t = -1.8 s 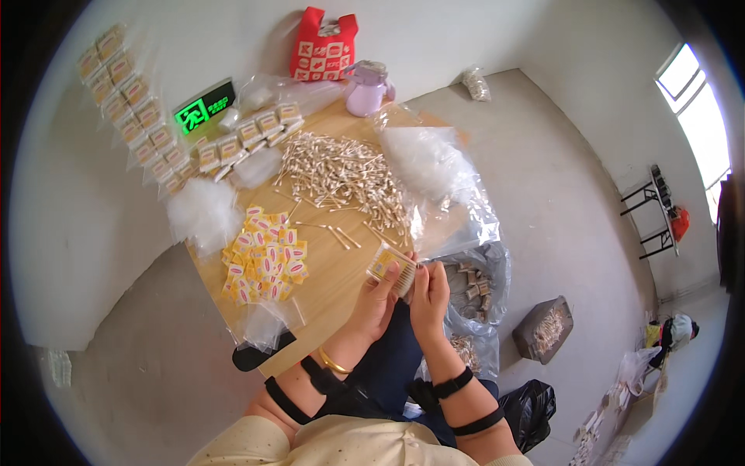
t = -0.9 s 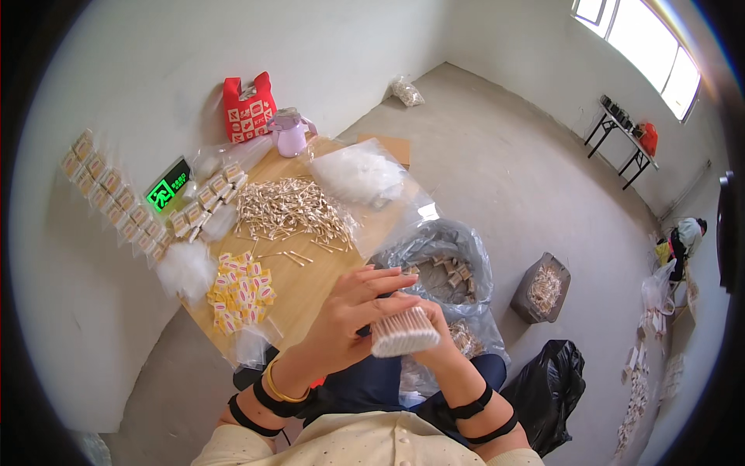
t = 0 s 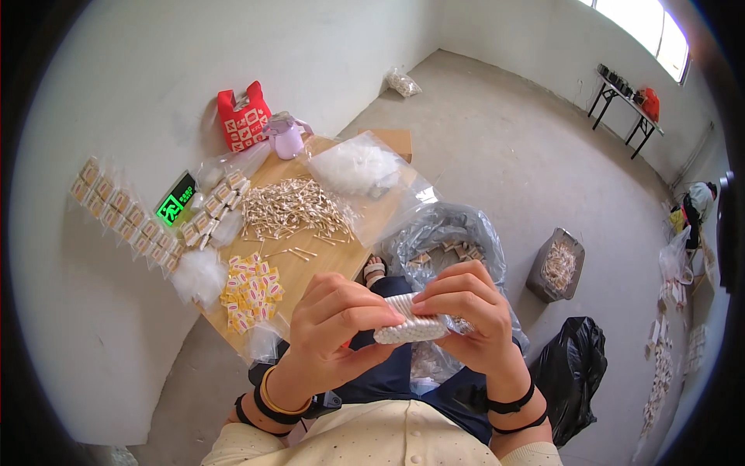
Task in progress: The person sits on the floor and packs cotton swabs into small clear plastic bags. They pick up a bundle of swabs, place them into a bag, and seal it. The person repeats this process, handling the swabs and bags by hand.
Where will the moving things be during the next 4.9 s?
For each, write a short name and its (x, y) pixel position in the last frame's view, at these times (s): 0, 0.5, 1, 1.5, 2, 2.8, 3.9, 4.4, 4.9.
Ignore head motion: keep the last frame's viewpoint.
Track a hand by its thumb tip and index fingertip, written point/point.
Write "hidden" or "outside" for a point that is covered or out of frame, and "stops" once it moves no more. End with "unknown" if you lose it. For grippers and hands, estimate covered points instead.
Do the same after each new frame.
bundle of cotton swabs: (410, 319) (426, 328) (429, 324) (432, 334) (441, 353) (446, 360) (472, 369) (499, 381) (516, 358)
small clear zip bag with label: (410, 319) (426, 328) (428, 321) (431, 330) (440, 349) (445, 356) (472, 367) (499, 381) (516, 358)
left hand: (398, 336)/(399, 317) (415, 345)/(411, 329) (407, 352)/(415, 355) (409, 355)/(419, 361) (418, 367)/(428, 381) (421, 377)/(431, 385) (447, 370)/(455, 372) (477, 394)/(487, 385) (494, 365)/(512, 346)
right hand: (426, 326)/(419, 306) (430, 346)/(430, 324) (443, 353)/(441, 344) (447, 358)/(446, 357) (455, 368)/(455, 380) (456, 380)/(456, 385) (461, 384)/(466, 369) (481, 397)/(497, 375) (500, 360)/(510, 340)

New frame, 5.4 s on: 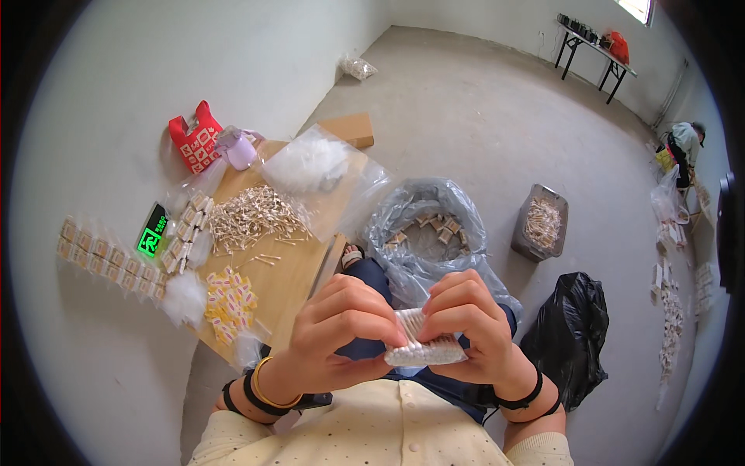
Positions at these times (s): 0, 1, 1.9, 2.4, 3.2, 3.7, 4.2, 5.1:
bundle of cotton swabs: (421, 340) (417, 315) (387, 275) (390, 268) (396, 274) (400, 271) (400, 274) (390, 275)
small clear zip bag with label: (421, 340) (418, 312) (387, 275) (392, 271) (396, 274) (400, 271) (400, 274) (390, 275)
left hand: (403, 353)/(400, 336) (397, 342)/(380, 306) (394, 300)/(389, 232) (386, 287)/(375, 230) (401, 299)/(394, 250) (404, 290)/(399, 243) (407, 299)/(400, 258) (366, 254)/(373, 257)
right hand: (415, 354)/(419, 328) (414, 335)/(419, 317) (411, 278)/(415, 251) (418, 274)/(427, 261) (410, 281)/(426, 267) (416, 270)/(428, 258) (415, 264)/(431, 247) (401, 262)/(403, 240)

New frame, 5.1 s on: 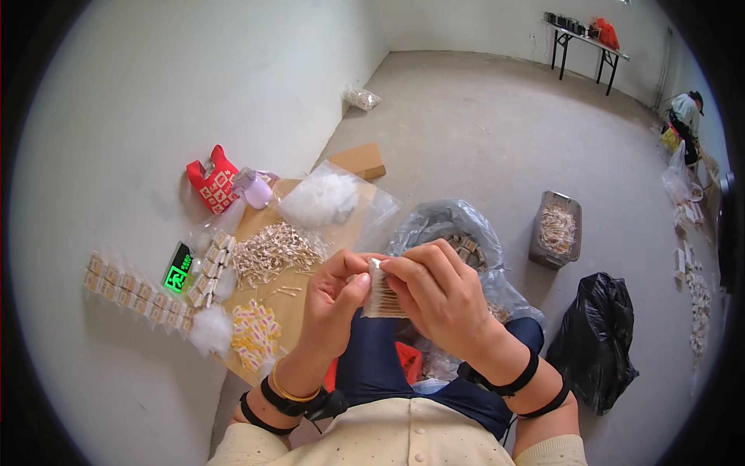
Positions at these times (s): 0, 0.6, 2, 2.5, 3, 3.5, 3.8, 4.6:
bundle of cotton swabs: (385, 292) (398, 284) (417, 296) (416, 295) (411, 292) (410, 288) (419, 276) (416, 283)
small clear zip bag with label: (385, 292) (398, 284) (417, 296) (416, 295) (411, 292) (410, 288) (419, 276) (417, 285)
left hand: (363, 276)/(369, 278) (387, 292)/(377, 268) (391, 275)/(387, 285) (397, 266)/(385, 289) (396, 261)/(384, 282) (394, 254)/(384, 278) (405, 284)/(401, 272) (414, 293)/(388, 232)
right hand: (394, 281)/(391, 261) (402, 285)/(412, 259) (445, 272)/(441, 271) (444, 269)/(446, 274) (434, 271)/(439, 274) (428, 271)/(436, 275) (450, 256)/(440, 266) (428, 283)/(436, 244)

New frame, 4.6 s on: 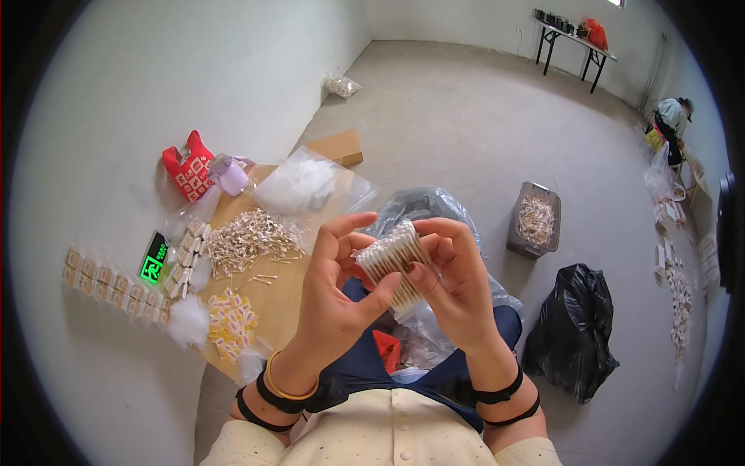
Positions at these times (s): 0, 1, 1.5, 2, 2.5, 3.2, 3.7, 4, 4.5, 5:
bundle of cotton swabs: (396, 268) (393, 267) (383, 249) (379, 249) (378, 275) (393, 282) (399, 288) (398, 286) (403, 292) (396, 273)
small clear zip bag with label: (397, 270) (393, 270) (383, 249) (379, 249) (378, 275) (393, 284) (399, 289) (398, 289) (403, 293) (396, 275)
left hand: (395, 279)/(367, 215) (390, 276)/(366, 215) (389, 269)/(375, 246) (377, 266)/(371, 248) (381, 282)/(380, 253) (386, 284)/(372, 238) (387, 276)/(375, 253) (387, 273)/(377, 250) (386, 279)/(365, 244) (405, 289)/(386, 247)
right hand: (408, 268)/(417, 228) (416, 269)/(420, 252) (405, 263)/(411, 251) (403, 258)/(396, 246) (408, 274)/(409, 257) (409, 262)/(402, 246) (408, 275)/(402, 257) (399, 276)/(407, 255) (417, 271)/(407, 253) (412, 257)/(409, 233)

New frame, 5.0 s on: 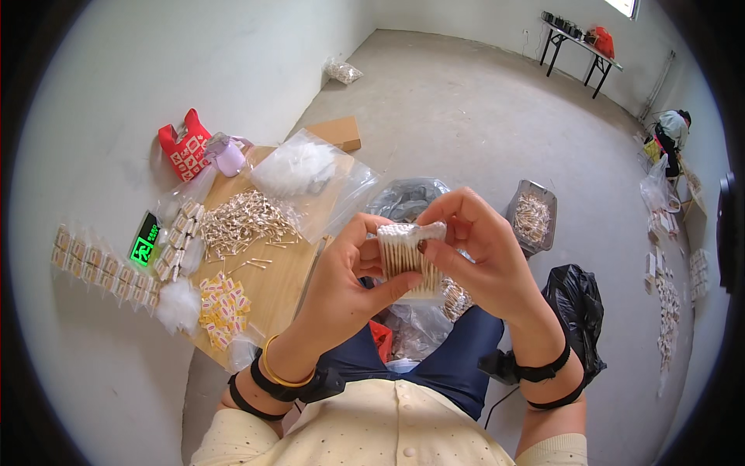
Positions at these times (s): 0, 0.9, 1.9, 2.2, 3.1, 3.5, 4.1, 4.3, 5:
bundle of cotton swabs: (411, 261) (412, 249) (355, 246) (345, 250) (353, 252) (368, 280) (386, 270) (374, 264) (336, 236)
small clear zip bag with label: (411, 263) (409, 252) (355, 246) (345, 250) (353, 252) (368, 280) (386, 270) (374, 264) (338, 239)
left hand: (419, 279)/(400, 234) (394, 272)/(393, 240) (314, 229)/(313, 242) (303, 228)/(310, 251) (325, 268)/(321, 243) (372, 299)/(365, 266) (384, 285)/(380, 256) (377, 282)/(366, 248) (304, 248)/(272, 222)
right hand: (429, 246)/(427, 221) (432, 225)/(432, 216) (389, 218)/(375, 221) (379, 220)/(361, 215) (356, 268)/(356, 238) (387, 294)/(380, 261) (397, 284)/(402, 251) (392, 270)/(393, 228) (371, 259)/(373, 254)

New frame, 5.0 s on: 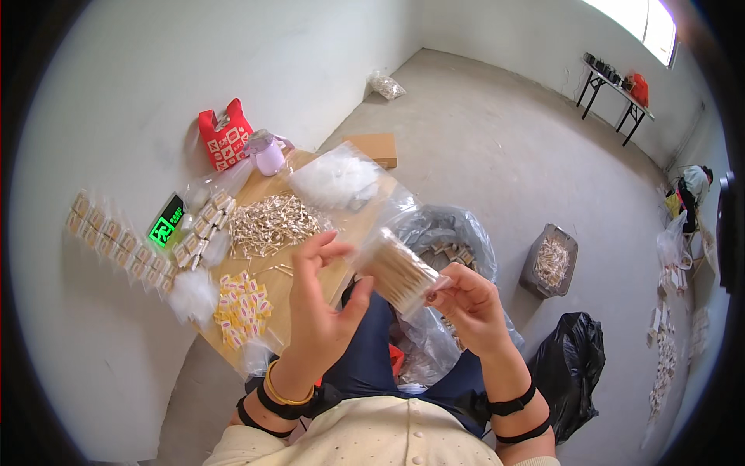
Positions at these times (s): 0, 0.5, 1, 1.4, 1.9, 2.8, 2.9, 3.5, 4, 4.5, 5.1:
bundle of cotton swabs: (398, 271) (388, 280) (367, 292) (357, 278) (343, 278) (327, 279) (327, 274) (331, 268) (260, 280) (310, 272) (325, 279)
small clear zip bag with label: (399, 274) (387, 285) (370, 293) (354, 278) (339, 278) (323, 280) (321, 276) (304, 278) (234, 297) (220, 303) (226, 307)
left hand: (371, 282)/(342, 250) (389, 320)/(376, 310) (338, 264)/(362, 281) (326, 258)/(348, 276) (316, 262)/(319, 277) (298, 266)/(300, 273) (293, 265)/(295, 273) (279, 268)/(281, 280) (211, 298)/(216, 309) (212, 295)/(210, 303) (222, 301)/(219, 306)
right hand: (429, 298)/(431, 294) (386, 306)/(395, 301) (396, 293)/(394, 296) (376, 260)/(377, 258) (355, 255)/(360, 256) (346, 247)/(340, 259) (352, 245)/(343, 257) (342, 237)/(342, 252) (260, 254)/(265, 263) (310, 250)/(313, 259) (325, 255)/(328, 267)

